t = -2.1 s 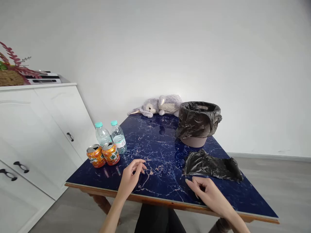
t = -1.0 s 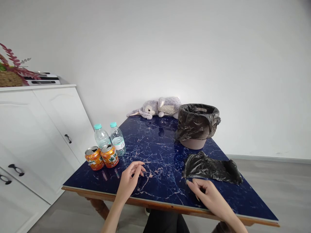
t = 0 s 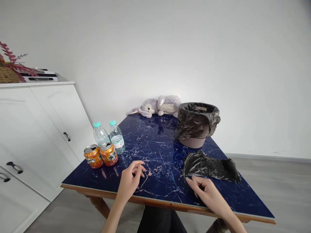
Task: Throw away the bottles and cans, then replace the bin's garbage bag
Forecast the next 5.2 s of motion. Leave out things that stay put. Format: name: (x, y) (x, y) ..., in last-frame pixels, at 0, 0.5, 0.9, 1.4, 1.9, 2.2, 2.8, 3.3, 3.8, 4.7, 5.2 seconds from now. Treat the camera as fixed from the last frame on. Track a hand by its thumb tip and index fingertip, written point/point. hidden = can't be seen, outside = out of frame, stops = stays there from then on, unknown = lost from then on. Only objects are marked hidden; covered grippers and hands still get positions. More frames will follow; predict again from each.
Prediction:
mauve plastic waste bin: (195, 129) (195, 129) (195, 129) (195, 129) (195, 129) (195, 129) (195, 129) (184, 130) (163, 147) (166, 147) (166, 147)
black garbage bag: (197, 120) (197, 120) (197, 120) (197, 120) (197, 120) (197, 120) (197, 120) (183, 123) (163, 140) (171, 140) (171, 140)
clear water bottle with teal cap: (117, 138) (117, 138) (117, 138) (117, 138) (117, 138) (117, 138) (117, 138) (117, 138) (117, 138) (117, 140) (153, 93)
left hand: (143, 165)/(145, 165) (145, 169)/(147, 167) (146, 170)/(147, 167) (145, 169)/(147, 168) (145, 169)/(147, 167) (146, 169)/(148, 168) (145, 168)/(147, 167) (145, 168)/(147, 168) (144, 168)/(146, 169) (118, 124)/(116, 119) (132, 83)/(130, 65)
right hand: (187, 178)/(200, 193) (187, 178)/(200, 193) (187, 179)/(200, 193) (187, 179)/(200, 194) (187, 179)/(201, 193) (187, 179)/(200, 193) (199, 123)/(204, 109) (189, 124)/(190, 116) (183, 145)/(173, 135) (195, 176)/(192, 175) (195, 174)/(192, 175)

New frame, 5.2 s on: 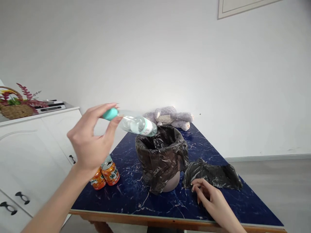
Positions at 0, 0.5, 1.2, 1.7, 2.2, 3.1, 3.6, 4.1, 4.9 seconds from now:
clear water bottle with teal cap: (134, 124) (150, 147) (150, 147) (150, 147) hidden hidden hidden hidden hidden
clear water bottle with teal cap: (107, 160) (107, 160) (109, 148) (160, 137) hidden hidden hidden hidden hidden
orange soda can: (111, 173) (111, 173) (111, 173) (111, 173) (111, 173) (113, 142) (151, 146) stops
orange soda can: (98, 180) (98, 180) (98, 180) (98, 180) (98, 180) (98, 180) (98, 180) (98, 178) (149, 127)
left hand: (120, 117)/(117, 106) (145, 134)/(148, 137) (105, 137)/(104, 133) (158, 135)/(160, 123) (121, 134)/(123, 131) (110, 147)/(100, 132) (144, 141)/(144, 131) (98, 176)/(96, 166) (152, 135)/(142, 118)

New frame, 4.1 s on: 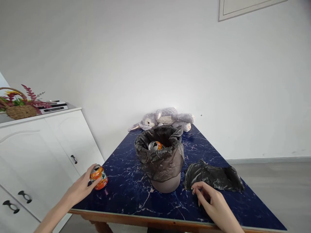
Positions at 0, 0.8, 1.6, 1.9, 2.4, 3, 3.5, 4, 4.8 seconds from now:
black garbage bag: (160, 155) (160, 155) (160, 155) (157, 156) (152, 144) (158, 138) (159, 143) (156, 135) (155, 124)
orange soda can: (99, 177) (150, 128) (160, 144) (160, 144) (160, 144) hidden hidden hidden hidden
left hand: (100, 176)/(97, 165) (152, 136)/(143, 118) (134, 142)/(138, 148) (136, 144)/(140, 148) (128, 125)/(122, 123) (109, 142)/(107, 134) unknown
right hand: (195, 189)/(193, 192) (195, 189)/(193, 192) (193, 152)/(191, 151) (172, 124)/(179, 117) (180, 108)/(180, 101) (212, 129)/(219, 125) (190, 144)/(181, 139) (178, 109)/(173, 115) (151, 68)/(153, 81)

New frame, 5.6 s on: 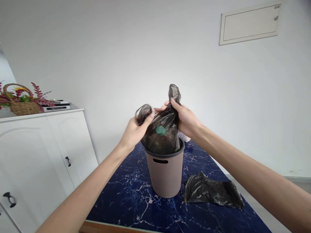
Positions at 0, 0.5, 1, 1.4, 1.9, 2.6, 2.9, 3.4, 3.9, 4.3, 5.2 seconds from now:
black garbage bag: (162, 131) (160, 138) (159, 139) (159, 135) (160, 135) (160, 135) (159, 137) (158, 138) (157, 137) (155, 139) (156, 147)
left hand: (157, 114)/(160, 113) (143, 107)/(144, 119) (163, 123)/(144, 100) (156, 128)/(154, 119) (155, 120)/(158, 120) (148, 112)/(147, 116) (161, 123)/(163, 119) (154, 112)/(153, 120) (159, 105)/(159, 119) (154, 108)/(150, 118) (146, 129)/(143, 134)
right hand: (168, 97)/(166, 105) (146, 135)/(145, 122) (152, 106)/(147, 112) (148, 98)/(148, 112) (158, 109)/(162, 120) (162, 119)/(163, 118) (164, 116)/(166, 117) (172, 114)/(168, 114) (174, 113)/(164, 115) (167, 122)/(159, 127) (169, 143)/(166, 140)

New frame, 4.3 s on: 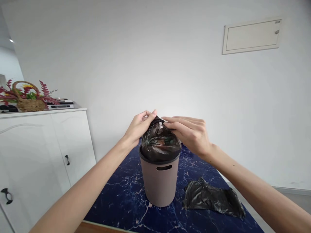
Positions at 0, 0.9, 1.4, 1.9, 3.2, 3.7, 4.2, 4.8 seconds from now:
black garbage bag: (160, 141) (158, 150) (158, 147) (158, 153) (203, 145) (199, 157) stops
left hand: (160, 111)/(155, 121) (150, 131)/(146, 136) (149, 120)/(142, 128) (145, 131)/(140, 139) (129, 179)/(128, 184) (130, 180)/(130, 185) stops
right hand: (172, 126)/(164, 130) (171, 146)/(168, 144) (172, 127)/(176, 131) (166, 144)/(168, 145) (219, 130)/(216, 130) (209, 146)/(211, 147) (215, 153)/(215, 154) (226, 173)/(228, 166)

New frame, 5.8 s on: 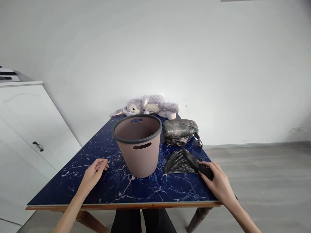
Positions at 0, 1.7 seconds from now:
roll of black garbage bags: (190, 163) (156, 208)
left hand: (108, 161)/(107, 163) (134, 197)/(137, 195)
right hand: (202, 170)/(201, 164) (199, 214)/(199, 215)

